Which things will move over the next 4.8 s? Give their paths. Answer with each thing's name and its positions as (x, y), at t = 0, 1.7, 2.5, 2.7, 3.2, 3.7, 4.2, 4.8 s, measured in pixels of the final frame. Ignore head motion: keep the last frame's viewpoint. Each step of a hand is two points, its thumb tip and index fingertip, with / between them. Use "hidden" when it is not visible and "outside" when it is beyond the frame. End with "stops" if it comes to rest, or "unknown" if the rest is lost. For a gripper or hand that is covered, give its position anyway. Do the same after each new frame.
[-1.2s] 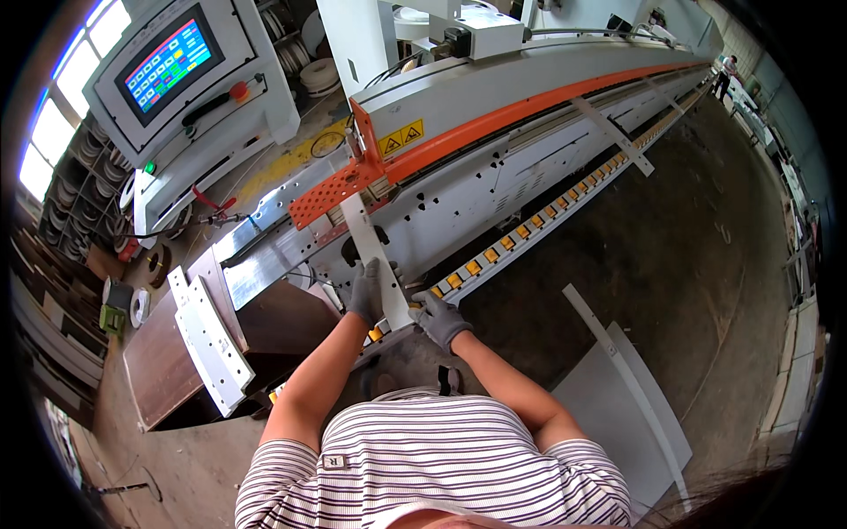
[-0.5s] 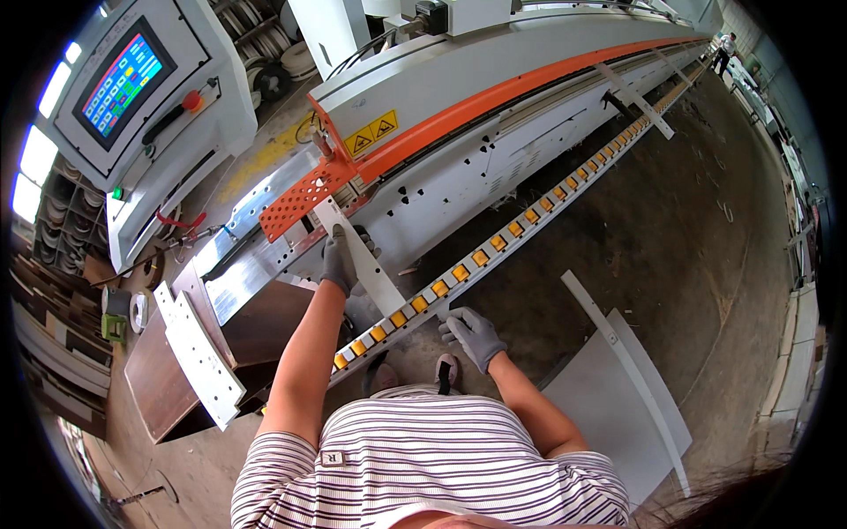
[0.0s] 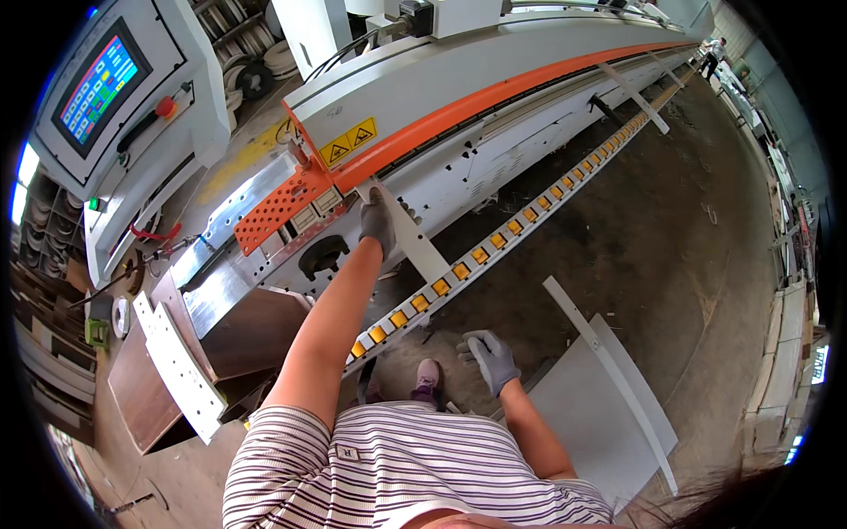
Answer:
short white drilled board: (405, 231) (637, 139) stops
short white drilled board with label: (189, 360) (295, 327) (337, 271) (352, 261) (417, 210) (660, 77) stops
medium white drilled board: (168, 369) (168, 369) (168, 369) (168, 369) (168, 369) (167, 381) (229, 388) (341, 329)
left hand: (373, 189)/(390, 196) (296, 301)/(305, 295) (322, 233)/(337, 242) (333, 223)/(348, 233) (400, 184)/(408, 192) (205, 401)/(179, 386) (294, 399)/(279, 384) (313, 265)/(324, 264)
right hand: (472, 341)/(466, 340) (360, 361)/(365, 340) (364, 333)/(377, 323) (376, 329)/(390, 320) (439, 269)/(447, 261) (453, 336)/(453, 339) (308, 399)/(311, 400) (420, 385)/(411, 389)

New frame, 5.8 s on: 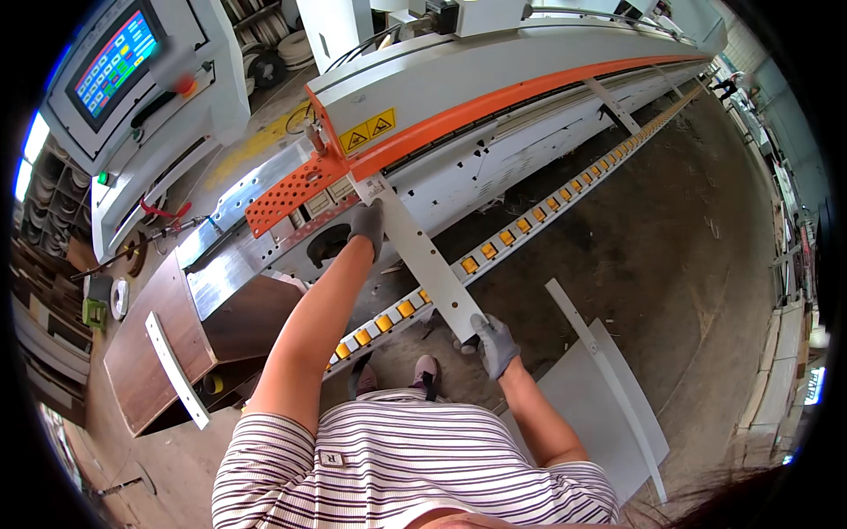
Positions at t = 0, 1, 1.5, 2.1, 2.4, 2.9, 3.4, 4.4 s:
medium white drilled board: (421, 255) (617, 147) (617, 147) (617, 147) (617, 147) (617, 147) hidden hidden
short white drilled board with label: (175, 372) (184, 387) (287, 320) (350, 260) (350, 256) (390, 232) (617, 121) (617, 121)
long plain white board: hidden hidden hidden hidden hidden hidden (545, 489) (535, 507)
left hand: (378, 198)/(385, 201) (215, 375)/(218, 374) (322, 325)/(315, 323) (342, 236)/(349, 238) (336, 230)/(341, 229) (372, 208)/(373, 207) (417, 260)/(414, 239) (371, 294)/(358, 266)
right hand: (476, 316)/(466, 319) (394, 355)/(390, 361) (347, 358)/(346, 354) (389, 302)/(390, 315) (385, 296)/(382, 308) (426, 275)/(420, 289) (464, 316)/(459, 317) (488, 472)/(506, 460)

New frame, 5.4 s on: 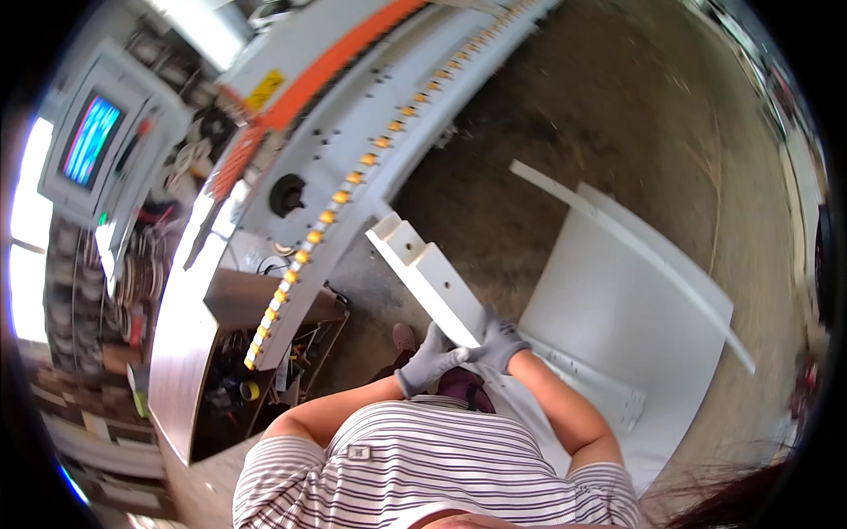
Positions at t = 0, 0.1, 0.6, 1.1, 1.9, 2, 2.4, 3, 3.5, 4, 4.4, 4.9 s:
long plain white board: (443, 294) (294, 314) (163, 334) (172, 287) (250, 196) (249, 187) (249, 159) (339, 126) outside stops
long white board with barcode near end: hidden hidden hidden (256, 294) (247, 286) (247, 286) (247, 286) (247, 286) (250, 291) (319, 232) (327, 215) (322, 192)
left hand: (468, 345)/(463, 315) (427, 318)/(421, 298) (213, 276)/(227, 272) (239, 258)/(214, 261) (294, 175)/(307, 181) (291, 173)/(304, 177) (291, 175)/(299, 179) (332, 120)/(339, 125) (222, 261)/(203, 263) (305, 192)/(277, 204) (306, 168)/(287, 187) (307, 162)/(286, 182)
right hand: (461, 352)/(485, 309) (416, 337)/(438, 294) (358, 335)/(362, 294) (353, 302)/(363, 264) (404, 284)/(414, 236) (407, 286)/(415, 236) (411, 275)/(420, 228) (444, 201)/(452, 157) (366, 333)/(363, 290) (451, 326)/(463, 274) (444, 316)/(455, 264) (454, 303)/(461, 253)

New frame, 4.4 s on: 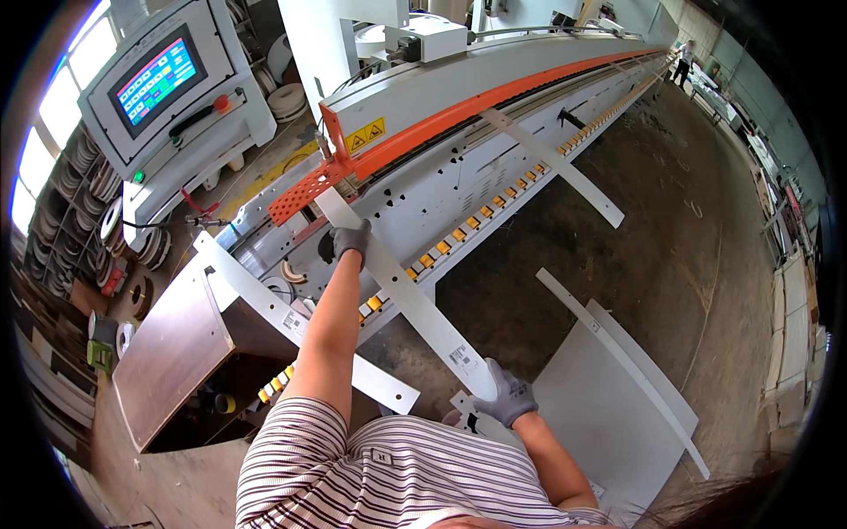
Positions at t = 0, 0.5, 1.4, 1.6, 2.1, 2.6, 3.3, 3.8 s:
long white board with barcode near end: (406, 294) (415, 276) (498, 236) stops
long white board with barcode in middle: (295, 325) (295, 325) (295, 325) (300, 322) (370, 320) (402, 295) (420, 280) (482, 265)
left hand: (367, 223)/(339, 233) (370, 218)/(341, 227) (402, 229)/(390, 217) (298, 267)/(282, 255) (332, 254)/(316, 257) (365, 224)/(336, 235) (376, 214)/(348, 220) (416, 186)/(399, 193)
right hand: (473, 401)/(490, 359) (483, 392)/(498, 351) (470, 353)/(488, 317) (383, 397)/(387, 350) (460, 418)/(471, 376) (469, 402)/(487, 360) (493, 384)/(508, 342) (532, 334)/(549, 296)

